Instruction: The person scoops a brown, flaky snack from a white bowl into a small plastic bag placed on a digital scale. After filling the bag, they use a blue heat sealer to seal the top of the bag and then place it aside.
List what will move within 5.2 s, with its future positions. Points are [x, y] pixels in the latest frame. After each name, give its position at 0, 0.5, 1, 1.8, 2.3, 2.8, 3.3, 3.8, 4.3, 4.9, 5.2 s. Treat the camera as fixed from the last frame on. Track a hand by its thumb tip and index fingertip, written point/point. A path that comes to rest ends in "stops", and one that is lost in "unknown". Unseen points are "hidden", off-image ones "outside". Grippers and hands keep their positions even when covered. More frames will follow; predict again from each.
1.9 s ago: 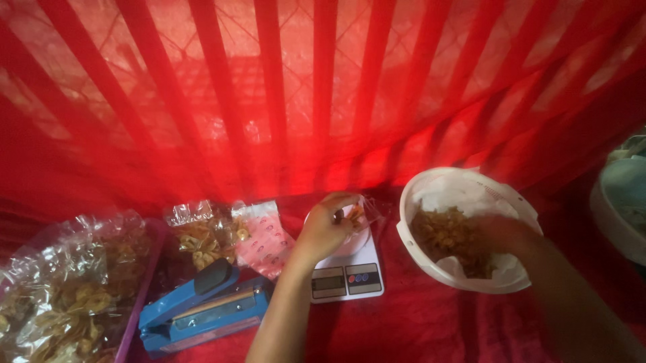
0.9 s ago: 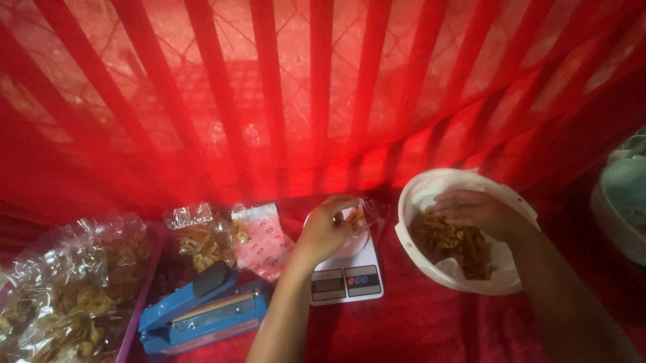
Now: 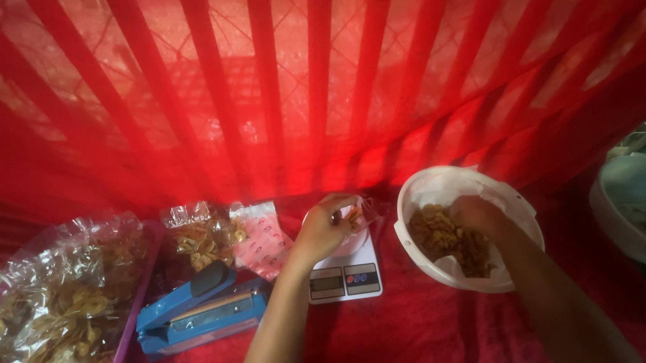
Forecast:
right hand: [456, 216]/[456, 215] [451, 203]/[448, 200] [393, 222]/[375, 209] [428, 205]/[425, 203] [373, 216]/[361, 210] [433, 206]/[433, 205] [403, 198]/[398, 193] [462, 243]/[457, 236] [443, 211]/[441, 200] [443, 222]/[451, 217] [439, 210]/[442, 210]

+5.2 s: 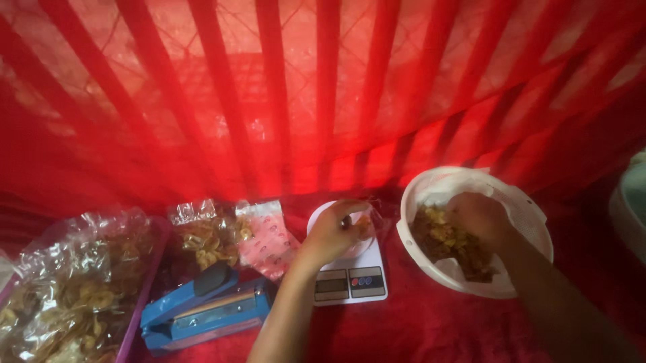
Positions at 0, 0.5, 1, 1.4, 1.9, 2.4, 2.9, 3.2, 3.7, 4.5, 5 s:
left hand: [369, 233]/[369, 205] [371, 240]/[376, 214] [352, 238]/[362, 206] [355, 243]/[363, 209] [359, 232]/[364, 206] [359, 239]/[364, 206] [363, 226]/[364, 206] [365, 238]/[366, 209] [370, 228]/[371, 208] [370, 230]/[371, 211] [368, 240]/[371, 214]
right hand: [449, 216]/[451, 217] [416, 205]/[407, 198] [434, 238]/[428, 235] [462, 219]/[454, 214] [462, 249]/[461, 245] [440, 235]/[438, 227] [459, 238]/[453, 235] [437, 229]/[435, 226] [405, 218]/[396, 211] [466, 247]/[465, 241] [436, 230]/[431, 218]

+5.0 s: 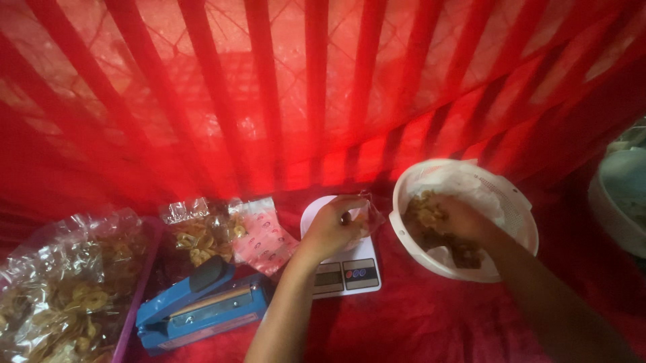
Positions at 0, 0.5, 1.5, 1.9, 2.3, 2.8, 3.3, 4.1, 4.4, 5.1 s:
white paper bowl liner: [470, 205] [470, 205] [477, 228] [478, 226] [469, 224] [470, 225] [477, 226] [487, 215] stops
right hand: [429, 220]/[424, 208] [442, 255]/[441, 255] [481, 269]/[468, 263] [468, 272]/[461, 272] [472, 201]/[464, 196] [478, 200]/[473, 195] [482, 206]/[481, 211] [469, 224]/[466, 222] [445, 215]/[439, 211] [474, 235]/[474, 234]

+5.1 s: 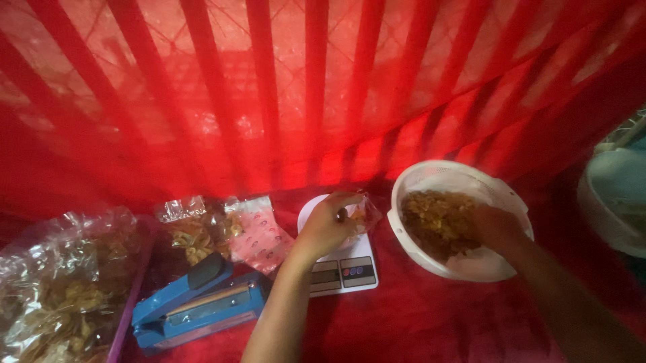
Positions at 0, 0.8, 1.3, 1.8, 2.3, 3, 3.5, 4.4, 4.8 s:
pinch of brown snack chips: hidden hidden hidden hidden hidden hidden [408, 199] [367, 204] hidden
left hand: [358, 228]/[363, 196] [361, 227]/[365, 195] [357, 223]/[363, 198] [370, 220]/[371, 199] [366, 220]/[368, 200] [368, 232]/[371, 203] [366, 229]/[373, 204] [367, 209]/[370, 203] [367, 215]/[370, 198]
right hand: [465, 230]/[465, 229] [402, 195]/[395, 189] [440, 220]/[439, 220] [397, 208]/[395, 202] [452, 211]/[452, 208] [450, 203]/[447, 198] [414, 195]/[403, 196] [371, 204]/[364, 198] [374, 202]/[366, 197]

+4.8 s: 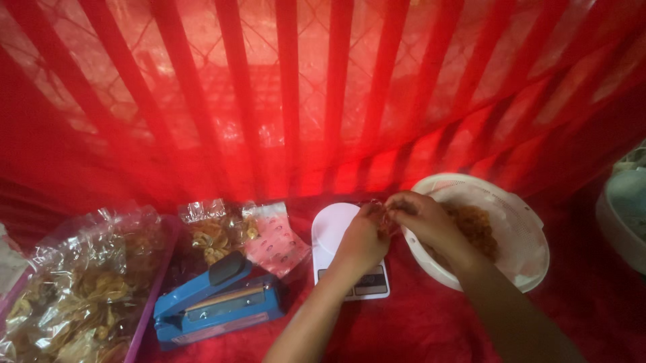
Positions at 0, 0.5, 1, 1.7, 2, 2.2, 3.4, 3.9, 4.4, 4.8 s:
small clear plastic snack bag: [385, 219] [365, 225] [352, 220] [361, 235] [359, 233] [360, 234] [357, 237] [352, 246] [349, 241] [352, 228]
left hand: [385, 226]/[387, 210] [366, 238]/[373, 215] [345, 221]/[346, 210] [346, 240]/[354, 241] [346, 242]/[356, 246] [351, 246]/[356, 246] [357, 231]/[363, 230] [345, 242]/[357, 221] [336, 248]/[337, 225] [352, 224]/[349, 209]
right hand: [392, 214]/[384, 208] [382, 219]/[375, 212] [377, 224]/[370, 224] [378, 253]/[371, 245] [440, 225]/[433, 219] [454, 228]/[446, 222] [395, 256]/[373, 236] [382, 250]/[367, 241] [374, 242]/[370, 234] [376, 234]/[376, 232]

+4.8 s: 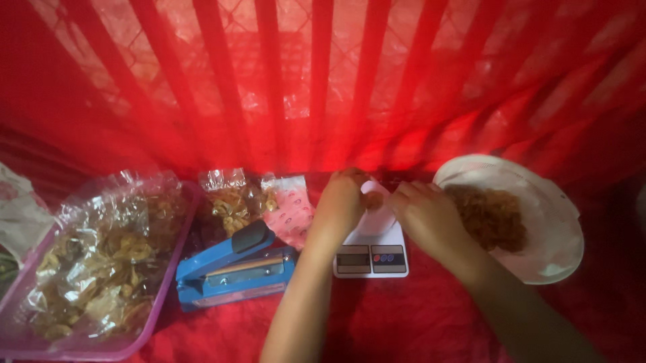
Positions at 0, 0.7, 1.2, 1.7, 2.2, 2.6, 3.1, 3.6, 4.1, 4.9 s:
small clear plastic snack bag: [373, 204] [377, 210] [380, 209] [381, 210] [375, 212] [370, 207] [377, 213] [356, 180] [376, 175] [371, 173]
left hand: [374, 200]/[370, 185] [373, 220]/[377, 217] [368, 223]/[379, 212] [366, 218]/[376, 213] [349, 208]/[350, 204] [346, 202]/[349, 202] [364, 205]/[359, 197] [344, 169]/[332, 132] [361, 165]/[363, 154] [356, 155]/[367, 156]
right hand: [398, 211]/[398, 209] [432, 228]/[426, 217] [518, 210]/[511, 200] [440, 242]/[429, 230] [407, 211]/[405, 209] [397, 208]/[399, 207] [404, 207]/[407, 204] [376, 179]/[372, 159] [393, 159]/[387, 155] [386, 165]/[382, 162]

